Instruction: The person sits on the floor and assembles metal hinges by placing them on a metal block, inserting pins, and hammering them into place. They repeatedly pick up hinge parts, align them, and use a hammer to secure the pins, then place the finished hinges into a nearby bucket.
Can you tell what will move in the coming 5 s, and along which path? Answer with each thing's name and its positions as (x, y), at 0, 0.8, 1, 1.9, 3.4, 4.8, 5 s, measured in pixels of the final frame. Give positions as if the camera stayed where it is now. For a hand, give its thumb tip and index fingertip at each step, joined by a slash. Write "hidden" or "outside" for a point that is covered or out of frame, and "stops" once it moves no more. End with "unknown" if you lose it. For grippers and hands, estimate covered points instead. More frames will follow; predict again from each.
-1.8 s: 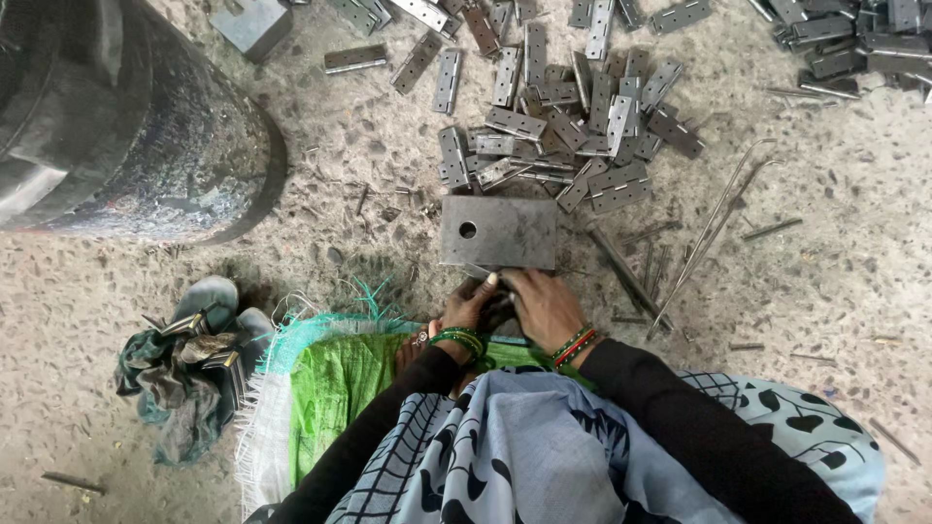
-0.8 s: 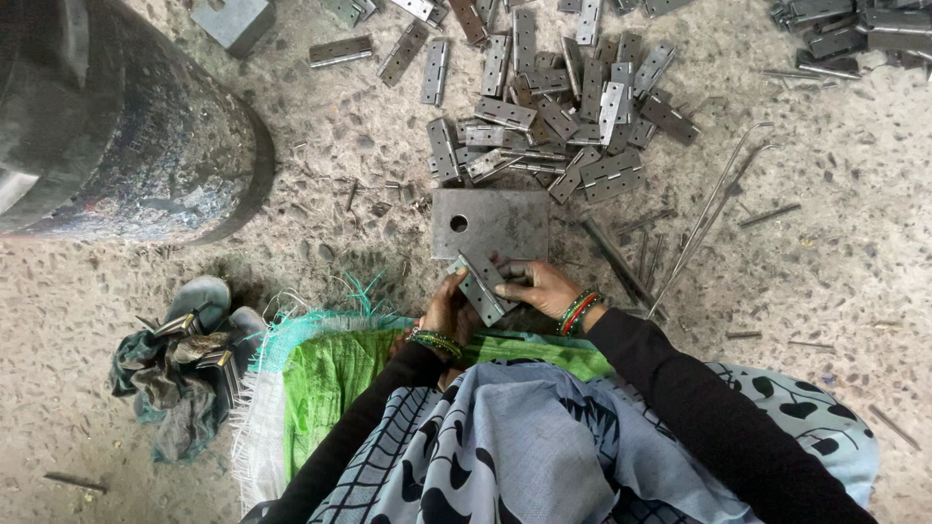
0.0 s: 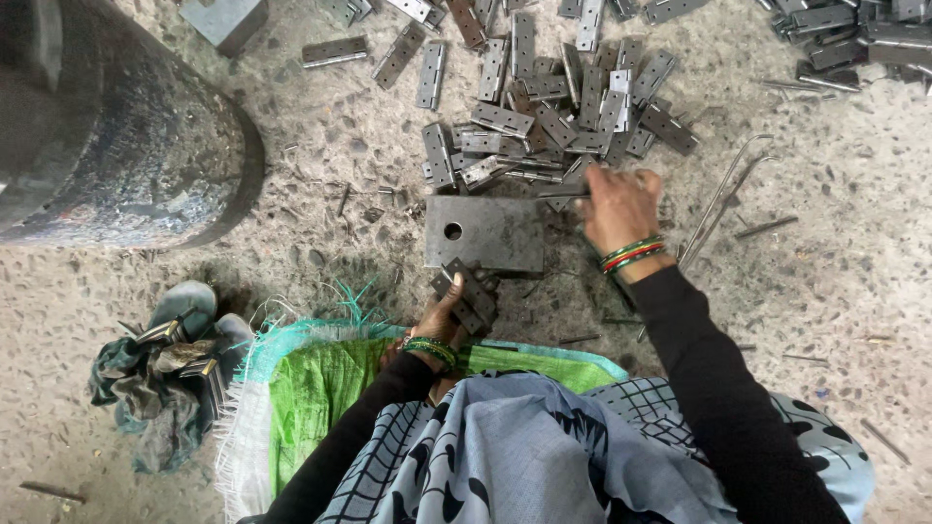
dark steel hinge: (667, 130) (654, 183) (615, 195) hidden hidden hidden hidden
folded steel hinge: hidden hidden hidden hidden (526, 226) (496, 291) (503, 289)
left hand: (457, 278)/(477, 273) (465, 273)/(474, 277) (458, 266)/(477, 277) (468, 278)/(468, 276) (463, 268)/(476, 268) (478, 275)/(477, 270) (479, 277)/(475, 271)
right hand: (585, 203)/(589, 185) (650, 180)/(671, 167) (632, 185)/(639, 170) (494, 240)/(492, 228) (535, 251)/(547, 232) (480, 299)/(498, 278) (490, 296)/(507, 273)

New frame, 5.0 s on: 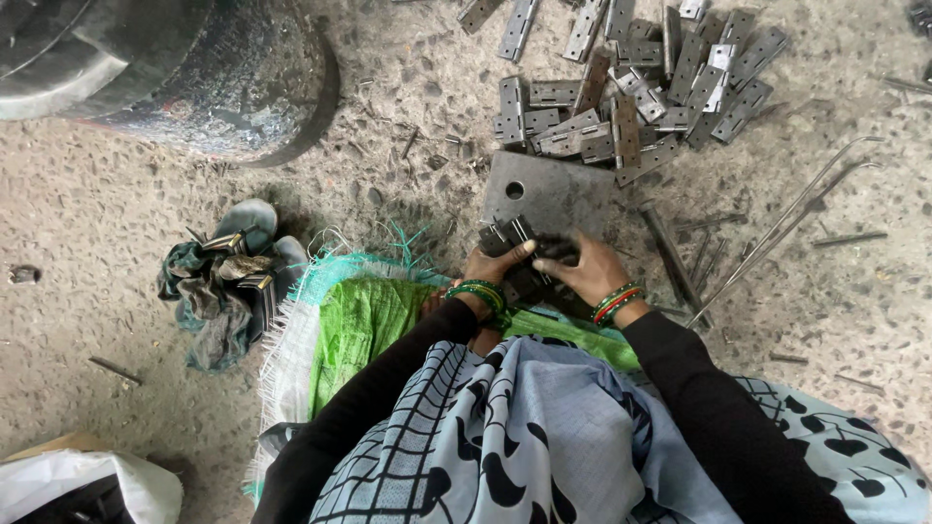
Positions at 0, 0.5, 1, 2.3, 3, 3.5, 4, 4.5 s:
folded steel hinge: (550, 262) (539, 247) hidden hidden hidden hidden hidden hidden
brownish steel hinge: (625, 132) (625, 132) (625, 132) (581, 209) (540, 270) (540, 249) hidden hidden
dark tarnished hinge: hidden hidden hidden (621, 155) (621, 155) (621, 155) (609, 157) (694, 155)
left hand: (528, 245)/(523, 241) (517, 245)/(517, 238) (514, 223)/(523, 230) (515, 241)/(519, 247) (524, 251)/(520, 240) (510, 245)/(510, 243) (523, 252)/(520, 245) (520, 250)/(520, 246)
right hand: (537, 266)/(556, 247) (563, 248)/(562, 245) (523, 276)/(520, 255) (604, 224)/(606, 228) (552, 272)/(560, 267) (568, 256)/(572, 249) (620, 170)/(631, 134) (717, 181)/(726, 166)

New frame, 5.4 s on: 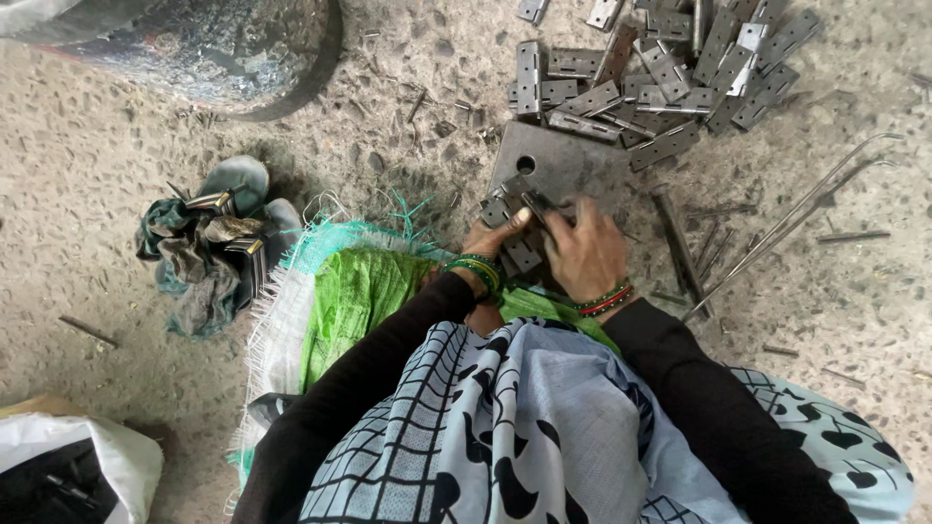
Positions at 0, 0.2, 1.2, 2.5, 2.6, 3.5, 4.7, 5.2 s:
metal bar hammer: (680, 250) (680, 250) (680, 250) (806, 161) (627, 188) (652, 189) hidden hidden
dark tarnished hinge: (542, 213) (534, 213) (544, 223) (583, 179) (583, 179) (583, 179) hidden hidden
shiny folded hinge: (584, 127) (584, 127) (584, 127) (584, 127) (584, 127) (584, 127) (567, 122) (614, 130)
right hand: (547, 237)/(553, 212) (529, 245)/(534, 219) (543, 236)/(557, 217) (767, 216)/(739, 198) (633, 211)/(618, 230) (669, 216)/(685, 216) (582, 138)/(589, 114) (586, 135)/(595, 111)

